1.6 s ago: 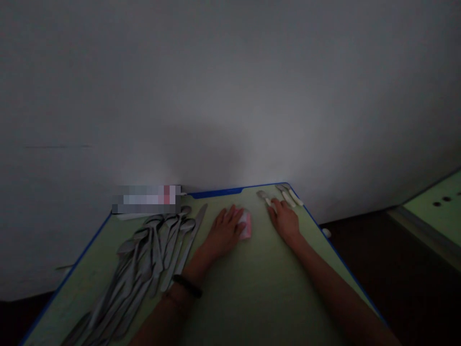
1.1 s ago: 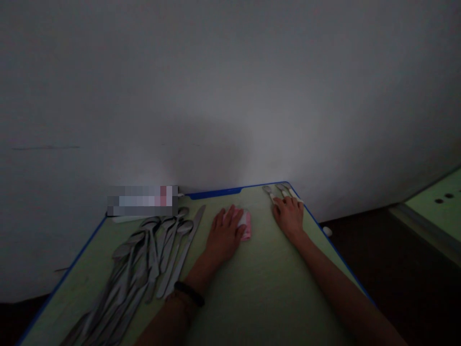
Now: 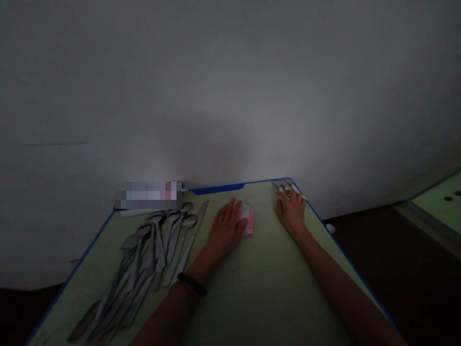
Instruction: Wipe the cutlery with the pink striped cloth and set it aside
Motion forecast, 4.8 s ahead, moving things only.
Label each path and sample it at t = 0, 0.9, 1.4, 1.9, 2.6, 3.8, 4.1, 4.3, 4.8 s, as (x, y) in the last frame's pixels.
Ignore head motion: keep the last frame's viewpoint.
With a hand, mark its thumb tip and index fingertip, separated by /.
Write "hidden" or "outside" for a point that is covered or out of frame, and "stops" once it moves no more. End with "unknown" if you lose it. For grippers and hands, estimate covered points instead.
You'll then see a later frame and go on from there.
pink striped cloth: (246, 219) (224, 214) (224, 213) (224, 213) (224, 212) (239, 207) (238, 209) (239, 207) (249, 198)
steel spoon: hidden hidden hidden hidden (140, 250) (214, 233) (210, 234) (212, 234) (216, 235)
right hand: (279, 202)/(277, 194) (227, 216)/(228, 209) (227, 216)/(228, 210) (228, 216)/(229, 210) (227, 215)/(229, 209) (241, 215)/(246, 198) (243, 214)/(241, 204) (251, 204)/(248, 200) (263, 198)/(261, 189)

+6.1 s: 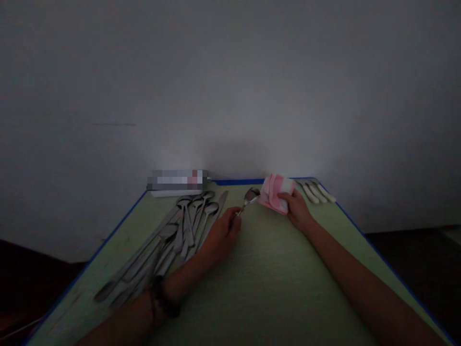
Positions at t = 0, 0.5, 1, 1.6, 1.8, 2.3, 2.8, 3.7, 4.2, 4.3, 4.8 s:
pink striped cloth: (277, 193) (269, 199) (268, 201) (267, 202) (267, 201) (266, 201) (261, 192) (251, 196) (263, 192) (260, 192) (257, 186)
steel spoon: (202, 229) (202, 229) (202, 229) (203, 236) (204, 236) (231, 216) (236, 213) (242, 214) (248, 215) (247, 215) (243, 210)
left hand: (239, 218)/(241, 210) (185, 210)/(205, 194) unknown
right hand: (280, 194)/(279, 188) (273, 199)/(273, 194) (272, 202)/(271, 196) (272, 202)/(271, 196) (271, 202)/(271, 197) (271, 201)/(270, 196) (263, 193)/(262, 192) (253, 203)/(252, 196) (261, 190)/(257, 192) (261, 190)/(260, 190) (266, 189)/(263, 184)

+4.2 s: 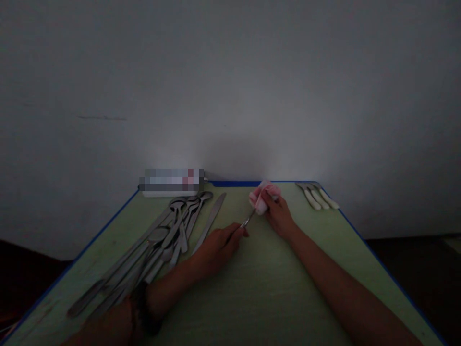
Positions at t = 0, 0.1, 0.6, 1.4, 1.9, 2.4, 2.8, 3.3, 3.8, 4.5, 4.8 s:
steel spoon: (246, 221) (246, 222) (242, 216) (247, 224) (247, 222) (248, 226) (249, 224) (247, 226) (249, 226) (249, 230) (252, 230)
left hand: (243, 230)/(247, 238) (243, 229)/(246, 239) (241, 227)/(245, 234) (244, 234)/(247, 242) (244, 233)/(250, 239) (245, 238)/(248, 246) (245, 236)/(250, 244) (246, 240)/(248, 245) (246, 239)/(247, 245) (249, 243)/(244, 251) (250, 247)/(242, 257)
right hand: (262, 194)/(257, 196) (262, 195)/(260, 193) (266, 193)/(264, 188) (260, 206)/(260, 195) (270, 189)/(265, 192) (260, 206)/(258, 199) (267, 194)/(262, 195) (260, 209)/(257, 199) (266, 192)/(261, 194) (264, 193)/(258, 196) (267, 190)/(262, 192)

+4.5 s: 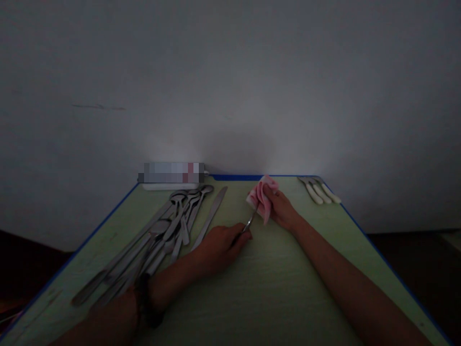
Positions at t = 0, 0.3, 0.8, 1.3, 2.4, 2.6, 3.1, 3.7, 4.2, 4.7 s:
pink striped cloth: (262, 198) (265, 195) (264, 197) (265, 196) (261, 198) (263, 198) (257, 199) (256, 190) stops
steel spoon: (249, 223) (253, 223) (250, 220) (251, 220) (251, 223) (247, 220) (240, 213) (243, 206) (242, 205) (238, 202)
left hand: (250, 236)/(245, 244) (250, 240)/(243, 250) (248, 233)/(246, 243) (247, 234)/(250, 235) (248, 239)/(242, 247) (242, 227)/(240, 240) (243, 217)/(237, 237) (244, 206)/(240, 224) (243, 209)/(239, 223) (237, 201)/(237, 211)
right hand: (265, 186)/(259, 190) (268, 183)/(263, 186) (265, 198)/(263, 189) (268, 184)/(263, 186) (262, 191)/(257, 190) (264, 189)/(258, 191) (257, 188)/(253, 190) (260, 178)/(255, 180) (256, 181)/(252, 182) (254, 185)/(253, 181)

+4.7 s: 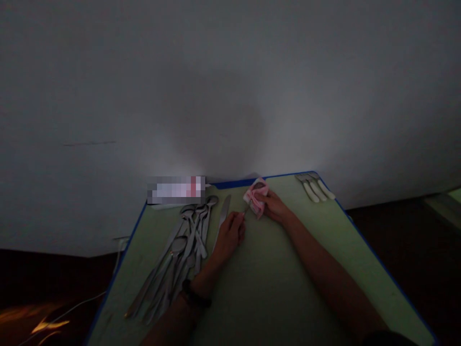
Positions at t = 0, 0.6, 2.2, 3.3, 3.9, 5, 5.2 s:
pink striped cloth: (256, 196) (257, 195) (265, 190) (262, 193) stops
steel spoon: (243, 213) (243, 208) (252, 214) (253, 210) stops
left hand: (243, 214)/(243, 221) (239, 212)/(243, 209) (248, 223)/(247, 240) (248, 222)/(253, 232) stops
right hand: (256, 195)/(254, 189) (256, 196)/(257, 188) (267, 183)/(261, 183) (264, 184)/(261, 184) stops

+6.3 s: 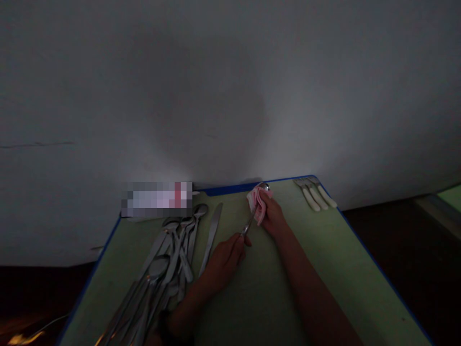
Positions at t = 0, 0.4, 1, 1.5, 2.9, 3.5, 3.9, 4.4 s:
pink striped cloth: (258, 203) (258, 203) (255, 206) (252, 210) (260, 204) stops
left hand: (243, 239)/(249, 248) (243, 239)/(250, 248) (242, 248)/(237, 266) (240, 237)/(240, 259) (241, 238)/(239, 261) stops

